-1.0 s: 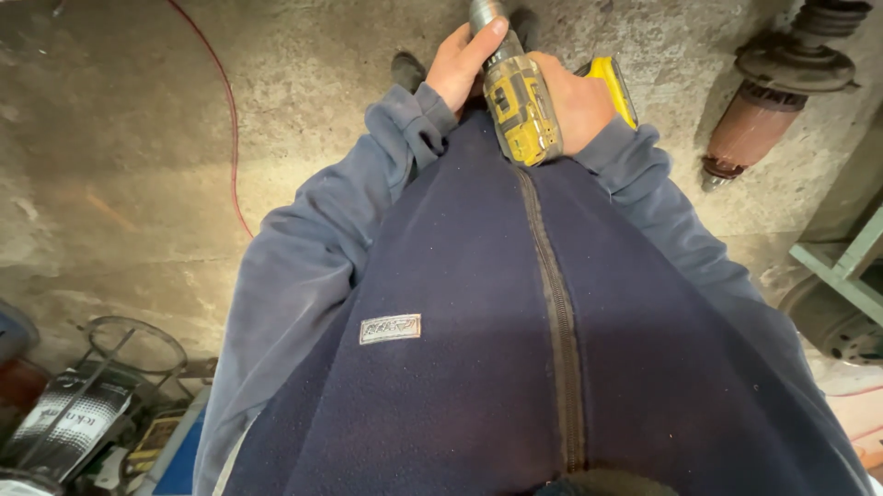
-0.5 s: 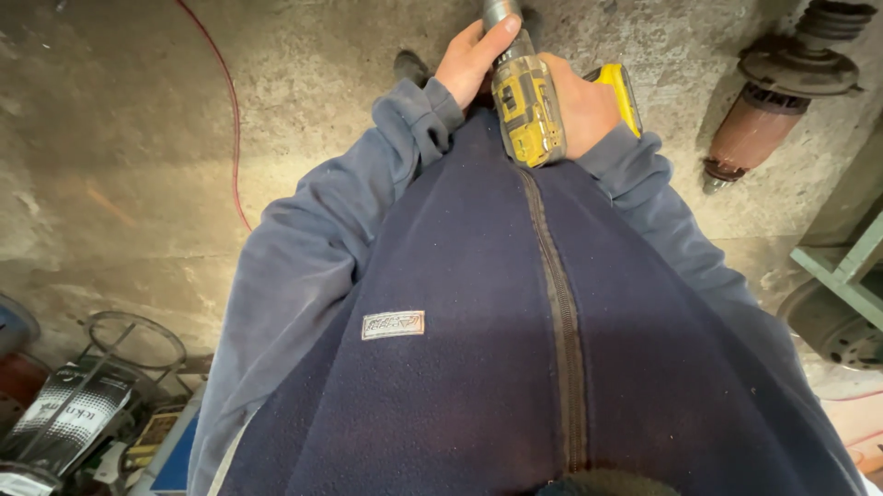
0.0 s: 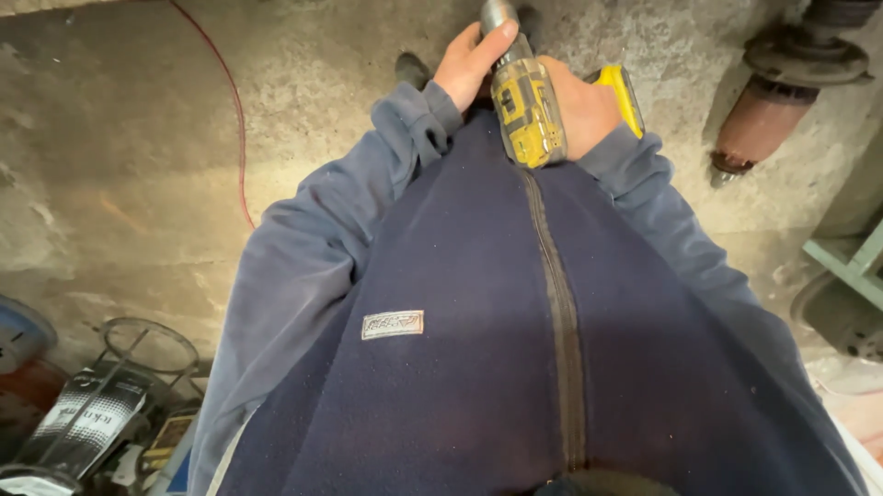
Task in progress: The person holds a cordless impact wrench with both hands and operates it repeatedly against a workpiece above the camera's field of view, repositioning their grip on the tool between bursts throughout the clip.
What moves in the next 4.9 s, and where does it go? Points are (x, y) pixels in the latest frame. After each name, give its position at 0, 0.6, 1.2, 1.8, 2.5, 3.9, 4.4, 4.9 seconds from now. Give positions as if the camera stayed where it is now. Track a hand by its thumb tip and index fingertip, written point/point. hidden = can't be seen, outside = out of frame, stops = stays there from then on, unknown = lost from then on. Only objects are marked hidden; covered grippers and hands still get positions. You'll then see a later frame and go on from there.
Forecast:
left hand: (504, 34)/(512, 37) (510, 34)/(517, 30) (515, 29)/(521, 23) (512, 28)/(520, 20) (510, 29)/(517, 18) (502, 25)/(511, 14) stops
right hand: (526, 106)/(526, 81) (523, 103)/(526, 77) (536, 81)/(544, 67) (539, 92)/(545, 64) (536, 92)/(545, 64) (533, 89)/(540, 59) (525, 87)/(540, 54) (519, 95)/(532, 54)

